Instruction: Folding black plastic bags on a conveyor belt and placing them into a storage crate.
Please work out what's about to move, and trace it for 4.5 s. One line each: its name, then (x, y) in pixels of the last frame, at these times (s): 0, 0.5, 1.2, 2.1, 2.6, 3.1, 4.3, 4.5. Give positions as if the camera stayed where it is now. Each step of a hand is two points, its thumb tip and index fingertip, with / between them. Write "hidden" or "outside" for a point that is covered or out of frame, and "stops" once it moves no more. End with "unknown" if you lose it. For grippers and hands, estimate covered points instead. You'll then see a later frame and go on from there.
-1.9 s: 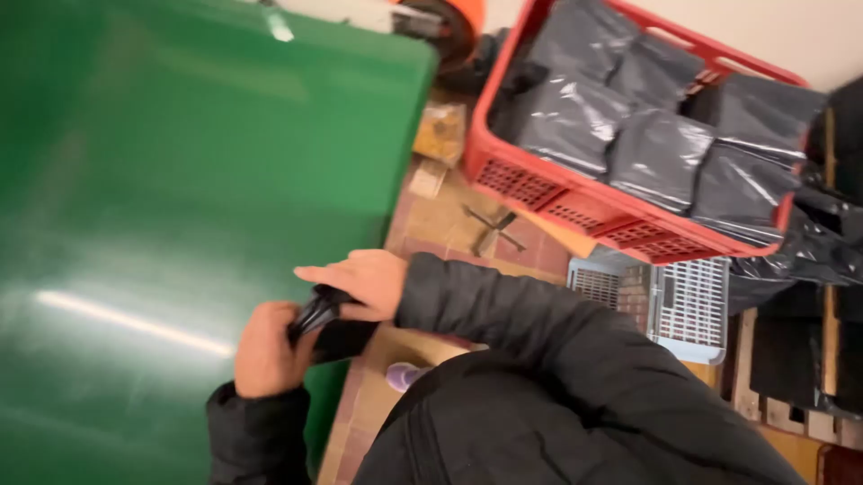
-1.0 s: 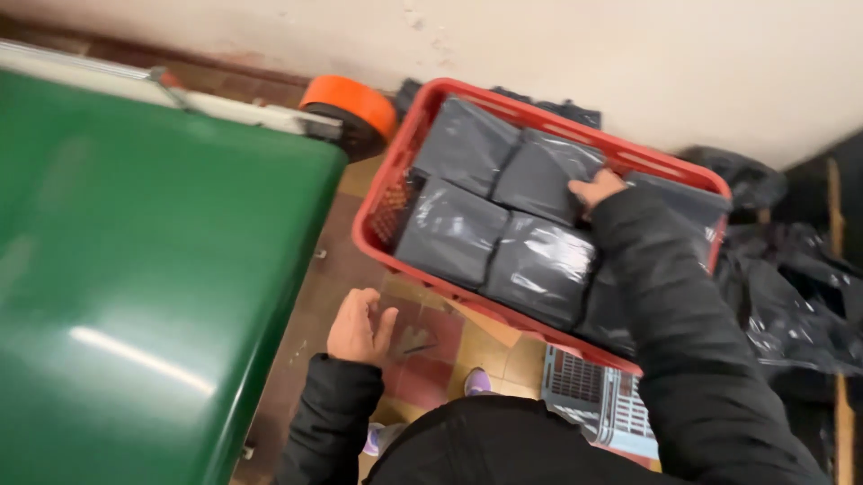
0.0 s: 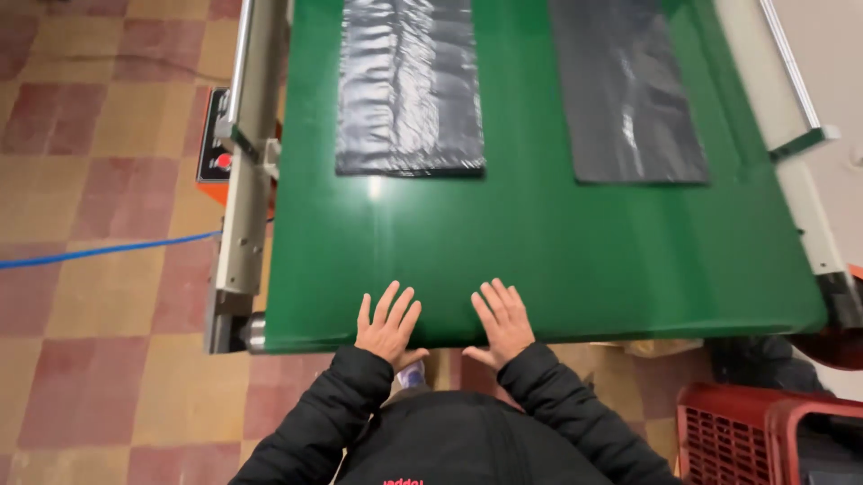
black plastic bag: (409, 84) (435, 209) (432, 236) (434, 223) (441, 239) (440, 255) (466, 228) (456, 235)
left hand: (424, 353)/(416, 304) (384, 338)/(387, 322) (369, 168)/(363, 165) (454, 217)/(453, 195) (368, 212)/(379, 212) (442, 248)/(436, 213) (435, 203)/(421, 208) (429, 208)/(414, 213)
right hand: (466, 352)/(474, 296) (480, 355)/(476, 315) (476, 163)/(479, 157) (469, 165)/(468, 155) (484, 265)/(479, 260) (401, 246)/(416, 211) (486, 241)/(474, 240) (504, 279)/(488, 277)

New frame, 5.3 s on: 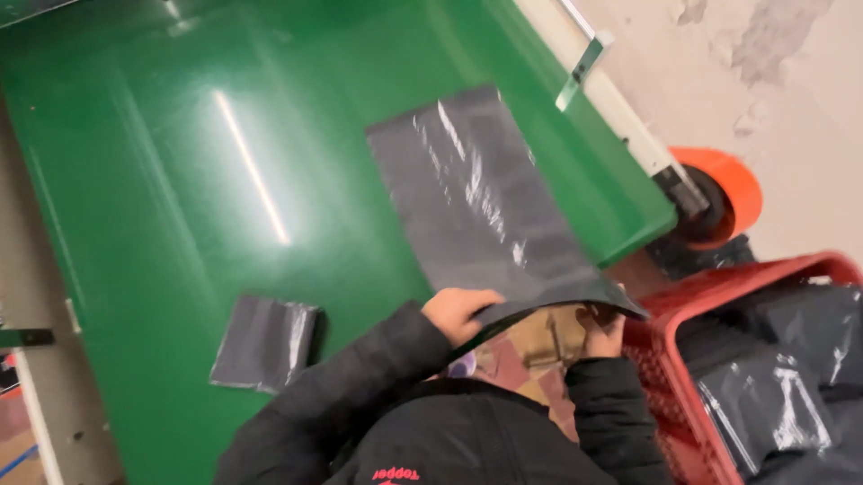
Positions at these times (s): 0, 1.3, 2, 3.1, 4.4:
black plastic bag: (485, 209) (451, 185) (474, 204) (517, 230) (273, 325)
left hand: (483, 320)/(503, 305) (451, 188)/(445, 170) (434, 267)/(426, 247) (491, 222)/(474, 218) (254, 314)/(224, 315)
right hand: (584, 311)/(615, 286) (474, 130)/(474, 117) (530, 223)/(521, 215) (531, 250)/(537, 248) (287, 343)/(295, 291)

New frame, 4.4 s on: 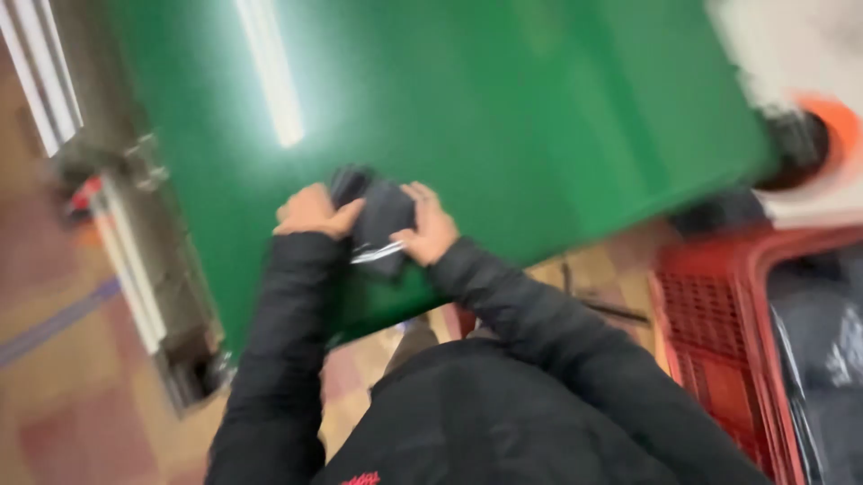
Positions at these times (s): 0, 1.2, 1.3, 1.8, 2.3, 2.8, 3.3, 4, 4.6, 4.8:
black plastic bag: (378, 218) outside outside hidden hidden hidden hidden hidden hidden hidden
black plastic bag: hidden hidden hidden (267, 72) (334, 205) (340, 184) (355, 179) (347, 177) (355, 199) (324, 221)
left hand: (359, 204)/(324, 203) (756, 341)/(745, 330) (692, 316)/(672, 316) (472, 321)/(456, 294) (329, 343)/(327, 323) (254, 162)/(254, 156) (272, 130)/(252, 120) (234, 179)/(291, 168) (363, 191)/(348, 159) (353, 261)/(311, 210)
right hand: (396, 237)/(407, 185) outside outside (505, 331)/(520, 281) (443, 309)/(416, 293) (417, 137)/(418, 134) (390, 114)/(393, 81) (415, 194)/(400, 185) (322, 205)/(324, 159) (346, 218)/(356, 166)

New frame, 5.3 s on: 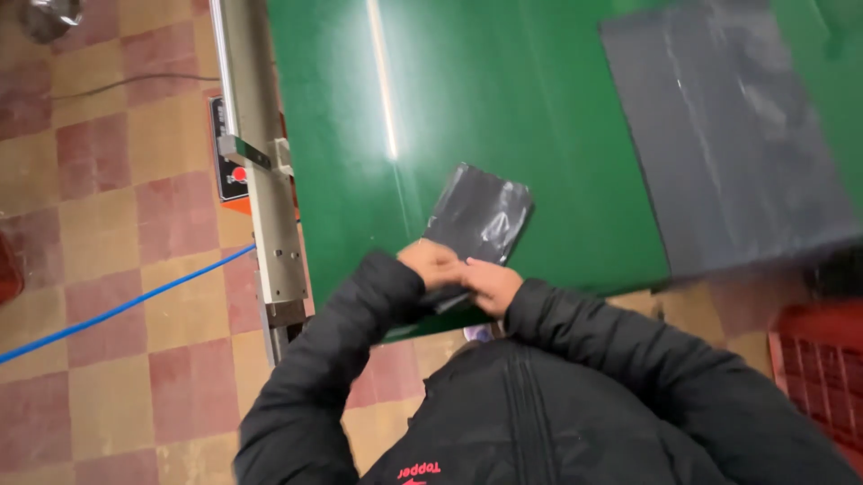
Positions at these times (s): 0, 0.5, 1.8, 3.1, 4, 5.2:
black plastic bag: (475, 226) (524, 227) (657, 154) (657, 154) (657, 154) (553, 207)
black plastic bag: (728, 135) (728, 135) (772, 83) (824, 91) (821, 147) (538, 202)
left hand: (461, 274)/(450, 273) (468, 211)/(449, 223) (696, 36)/(679, 36) (742, 146)/(731, 106) (790, 120)/(763, 117) (519, 187)/(493, 171)
right hand: (475, 300)/(449, 288) (561, 262)/(547, 258) (843, 26)/(848, 7) outside (808, 177)/(799, 175) (558, 213)/(585, 168)

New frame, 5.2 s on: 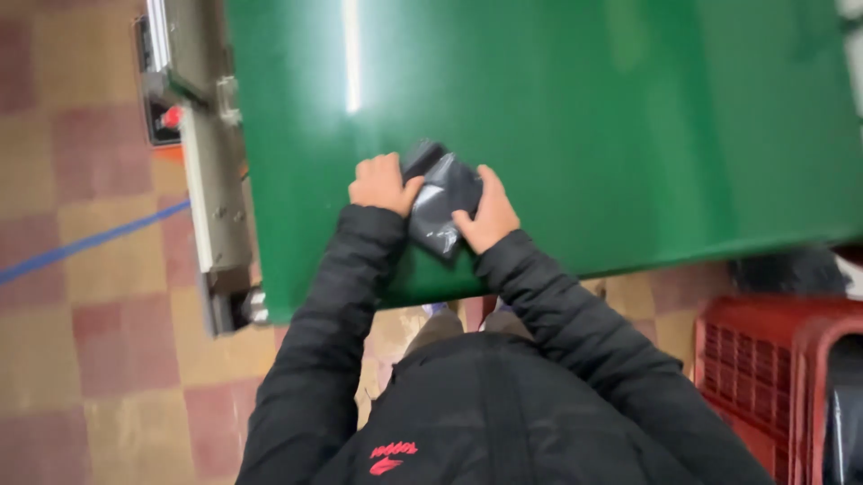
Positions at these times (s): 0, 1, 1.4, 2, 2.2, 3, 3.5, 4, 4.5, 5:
black plastic bag: (437, 209) outside outside hidden hidden hidden hidden hidden hidden hidden
black plastic bag: (440, 197) outside outside hidden hidden hidden hidden hidden hidden hidden
black plastic bag: hidden hidden hidden hidden outside outside (699, 34) (600, 17) outside (605, 84)
left hand: (422, 179)/(396, 160) outside (838, 407)/outside (547, 282)/(530, 295) (510, 291)/(487, 292) (524, 251)/(535, 203) (566, 243)/(580, 230) (483, 41)/(475, 44) (513, 74)/(506, 49) (430, 110)/(465, 126)
right hand: (457, 211)/(485, 166) outside outside (632, 336)/(620, 312) (602, 259)/(598, 249) (649, 230)/(642, 226) (643, 273)/(666, 258) (641, 65)/(653, 42) (601, 62)/(614, 33) (632, 152)/(627, 138)

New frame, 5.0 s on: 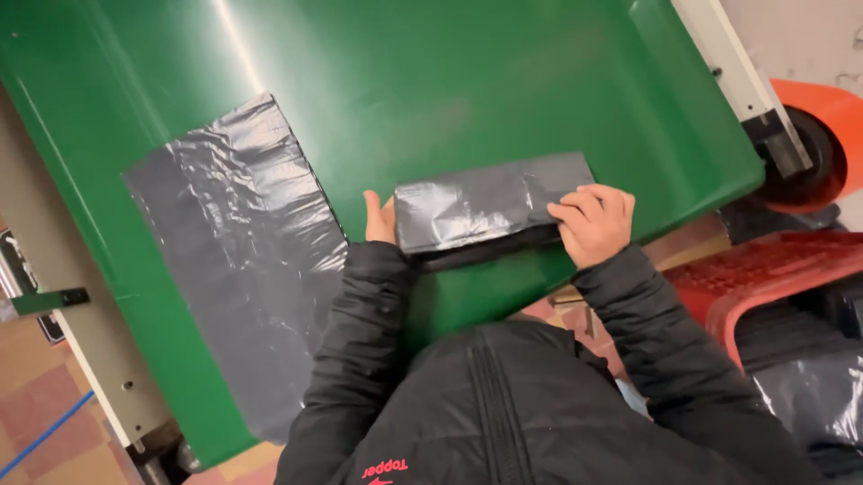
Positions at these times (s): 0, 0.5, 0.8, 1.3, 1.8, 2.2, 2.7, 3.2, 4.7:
black plastic bag: (243, 256) (243, 256) (243, 256) (243, 256) (243, 256) (243, 256) (287, 261) (294, 265) (305, 247)
black plastic bag: (494, 206) (524, 225) (510, 243) (503, 230) (495, 235) (493, 231) stops
left hand: (368, 193)/(410, 196) (508, 209)/(499, 175) (461, 284)/(449, 235) (469, 248)/(472, 245) (471, 211)/(448, 213) (436, 325)/(418, 299) (319, 381)/(316, 366) (247, 371)/(249, 359) (219, 268)/(212, 249)
right hand: (563, 218)/(553, 208) (471, 221)/(482, 192) (533, 212)/(562, 170) (509, 272)/(499, 258) (513, 240)/(529, 225) (474, 232)/(468, 197) (400, 343)/(371, 339) (396, 320)/(390, 313) (341, 256)/(331, 256)

